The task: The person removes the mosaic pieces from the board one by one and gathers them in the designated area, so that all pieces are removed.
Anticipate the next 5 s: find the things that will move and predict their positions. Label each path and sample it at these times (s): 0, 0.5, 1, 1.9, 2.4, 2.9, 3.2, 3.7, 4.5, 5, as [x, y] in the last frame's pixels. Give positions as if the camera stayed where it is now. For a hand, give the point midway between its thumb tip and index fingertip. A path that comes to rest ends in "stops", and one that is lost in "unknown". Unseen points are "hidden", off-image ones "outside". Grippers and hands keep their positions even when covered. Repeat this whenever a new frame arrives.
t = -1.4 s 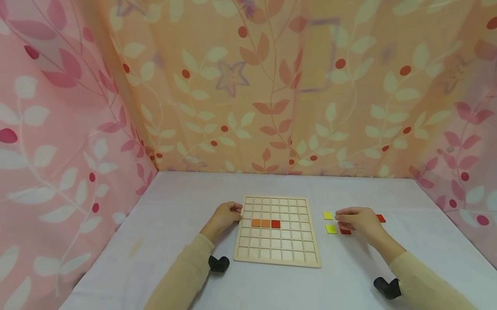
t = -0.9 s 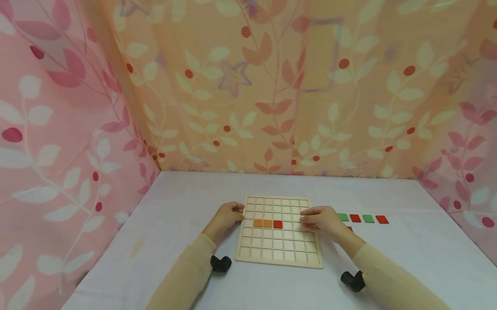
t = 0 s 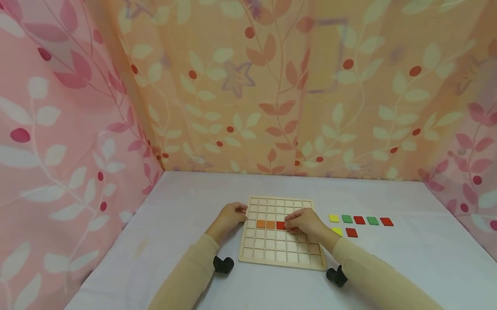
red square mosaic tile: [280, 226] [281, 226] [281, 225] [289, 222] [322, 222] [352, 228] [361, 229] [366, 232] stops
right hand: [283, 225] [283, 226] [282, 225] [290, 221] [325, 221] [354, 225] [364, 227] [372, 230] [373, 232] [367, 231]

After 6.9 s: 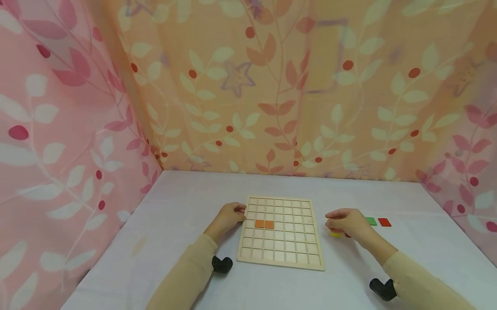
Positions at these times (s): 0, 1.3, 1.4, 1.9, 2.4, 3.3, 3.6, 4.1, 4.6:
orange square mosaic tile: [269, 225] [269, 225] [269, 225] [269, 225] [269, 224] [269, 223] [278, 223] [308, 225] [338, 226]
right hand: [326, 221] [271, 225] [271, 225] [271, 227] [271, 225] [270, 221] [278, 220] [309, 221] [340, 222]

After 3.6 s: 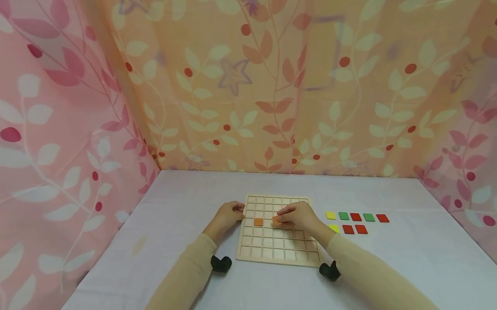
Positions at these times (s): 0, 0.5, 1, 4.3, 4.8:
orange square mosaic tile: [276, 221] [307, 222] [337, 223] [375, 230] [375, 230]
right hand: [277, 218] [307, 218] [339, 219] [378, 219] [322, 211]

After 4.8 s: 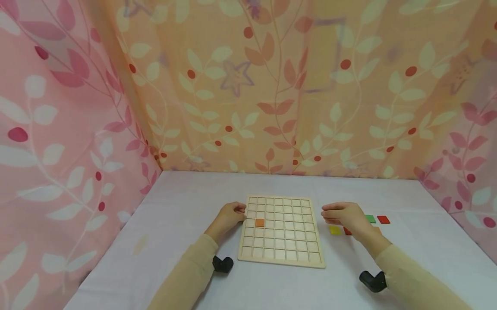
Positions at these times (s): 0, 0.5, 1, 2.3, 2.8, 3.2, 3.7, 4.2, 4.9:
orange square mosaic tile: [260, 223] [260, 223] [260, 223] [260, 223] [259, 223] [260, 222] [260, 221] [282, 214] [314, 216]
right hand: [323, 212] [291, 217] [273, 222] [261, 225] [261, 224] [260, 222] [260, 219] [284, 212] [317, 215]

